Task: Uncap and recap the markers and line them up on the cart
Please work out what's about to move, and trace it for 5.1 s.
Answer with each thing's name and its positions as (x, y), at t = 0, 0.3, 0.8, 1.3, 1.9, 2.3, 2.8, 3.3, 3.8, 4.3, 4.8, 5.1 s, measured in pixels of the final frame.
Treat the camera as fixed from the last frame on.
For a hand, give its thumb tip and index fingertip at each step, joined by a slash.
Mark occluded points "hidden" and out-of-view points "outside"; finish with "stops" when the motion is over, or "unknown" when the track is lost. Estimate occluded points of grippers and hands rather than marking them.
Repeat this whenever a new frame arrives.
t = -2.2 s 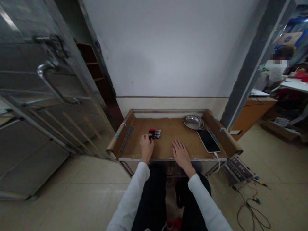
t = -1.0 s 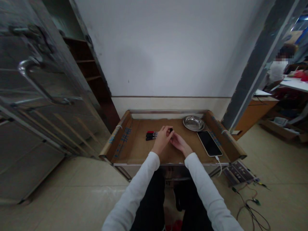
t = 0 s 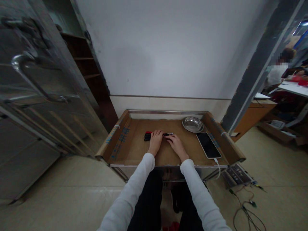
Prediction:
black-capped marker: (149, 140) (149, 140) (149, 140) (149, 140) (162, 139) (166, 132) (165, 137) stops
left hand: (163, 136)/(165, 134) (166, 140)/(166, 139) (163, 136)/(163, 135) (148, 143)/(148, 140) (158, 140)/(159, 138) (164, 128)/(163, 124) (162, 139)/(163, 138) (164, 144)/(164, 142) (164, 139)/(164, 139) (159, 141)/(161, 140) (158, 140)/(160, 136) (159, 141)/(162, 136)
right hand: (168, 140)/(164, 137) (170, 139)/(168, 138) (173, 137)/(168, 136) (173, 149)/(170, 142) (177, 133)/(172, 134) (170, 134)/(169, 133) (168, 137)/(168, 134) (168, 144)/(168, 142) (173, 139)/(172, 139) (173, 140)/(170, 139) (175, 139)/(174, 136) (175, 140)/(174, 138)

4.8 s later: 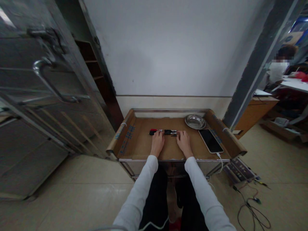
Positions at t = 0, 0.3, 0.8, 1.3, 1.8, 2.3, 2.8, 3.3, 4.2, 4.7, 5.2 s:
black-capped marker: (153, 134) (153, 134) (153, 134) (153, 134) (153, 134) (153, 134) (153, 134) (153, 134) (167, 138) (169, 134) (169, 135)
left hand: (162, 136)/(164, 133) (163, 137)/(165, 133) (174, 129)/(174, 127) (163, 128)/(162, 126) (165, 133)/(166, 132) (170, 136)/(172, 136) (168, 135)/(169, 136) (155, 137)/(156, 132) (166, 135)/(164, 131) (164, 131)/(163, 128) (167, 137)/(168, 135)
right hand: (179, 136)/(177, 133) (179, 136)/(177, 134) (179, 136)/(177, 134) (178, 135)/(176, 133) (177, 136)/(174, 132) (177, 136)/(174, 135) (178, 138)/(175, 137) (179, 141)/(175, 138) (168, 136)/(167, 135) (174, 137)/(172, 134) (171, 138)/(168, 134)

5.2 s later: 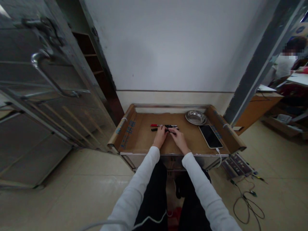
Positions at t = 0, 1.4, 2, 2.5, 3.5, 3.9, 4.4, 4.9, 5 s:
black-capped marker: (155, 130) (155, 130) (155, 130) (156, 131) (165, 127) (170, 131) stops
left hand: (167, 133)/(168, 131) (167, 132)/(167, 132) (154, 133)/(153, 130) (156, 134)/(153, 132) (159, 125)/(158, 123) (168, 133)/(169, 132) (171, 137)/(172, 136) (168, 133)/(169, 133) (168, 133)/(168, 133)
right hand: (171, 134)/(168, 130) (177, 133)/(173, 133) (174, 135)/(170, 135) (179, 132)/(175, 133) (173, 133)/(173, 131) (174, 133)/(173, 133) (175, 138)/(173, 136) (178, 133)/(175, 132) (178, 133)/(175, 132)

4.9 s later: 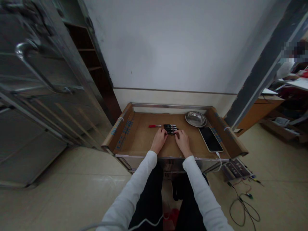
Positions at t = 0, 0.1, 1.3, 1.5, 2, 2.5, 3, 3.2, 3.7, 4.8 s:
red-capped marker: (155, 126) (155, 126) (167, 132) (169, 131) (169, 138) (169, 135) stops
left hand: (167, 135)/(168, 134) (167, 135)/(167, 134) (165, 131)/(164, 126) (168, 128)/(167, 123) (166, 135)/(165, 136) (166, 136)/(167, 134) (167, 137)/(167, 135) (164, 133)/(164, 130) (159, 129)/(159, 126) (158, 130)/(160, 126)
right hand: (177, 135)/(174, 133) (177, 135)/(174, 134) (173, 132)/(171, 131) (175, 133)/(172, 132) (174, 134)/(176, 131) (172, 140)/(170, 135) (176, 135)/(175, 136) (180, 132)/(178, 131) stops

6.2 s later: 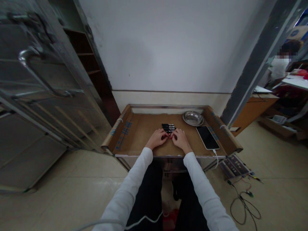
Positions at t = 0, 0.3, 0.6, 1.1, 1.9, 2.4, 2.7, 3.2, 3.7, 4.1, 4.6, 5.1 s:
red-capped marker: (169, 135) (169, 135) (169, 134) (168, 127) (167, 129) (169, 130) (168, 128) (166, 128) (153, 127) stops
left hand: (167, 138)/(168, 137) (166, 137)/(168, 137) (165, 136)/(167, 134) (167, 128)/(167, 126) (167, 131)/(167, 127) (169, 133)/(169, 131) (167, 131)/(168, 128) (167, 130)/(167, 128) (156, 127)/(157, 126) (164, 133)/(166, 132) stops
right hand: (174, 136)/(172, 137) (173, 138)/(171, 137) (174, 135)/(173, 134) (172, 128)/(170, 127) (171, 130)/(169, 129) (177, 127)/(174, 125) (174, 129)/(171, 126) (171, 131)/(167, 125) (173, 134)/(171, 133) (173, 133)/(172, 133) (170, 133)/(169, 133) (170, 133)/(169, 133)

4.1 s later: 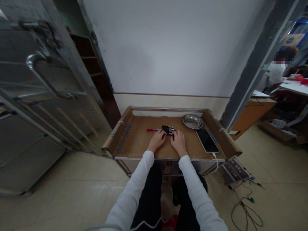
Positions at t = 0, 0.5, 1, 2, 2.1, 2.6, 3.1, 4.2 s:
black-capped marker: (169, 134) (168, 134) (168, 133) (168, 134) (168, 134) (166, 131) (154, 131) (152, 131)
left hand: (164, 135)/(166, 135) (165, 136)/(167, 136) (166, 137)/(168, 136) (167, 137)/(169, 134) (166, 136)/(168, 134) (165, 134)/(167, 130) (154, 132)/(156, 131) (166, 134)/(167, 134)
right hand: (173, 136)/(172, 136) (170, 136)/(169, 136) (170, 136)/(169, 136) (174, 133)/(171, 133) (175, 132)/(172, 132) (172, 135)/(169, 129) (170, 136)/(167, 131) (172, 135)/(171, 134)

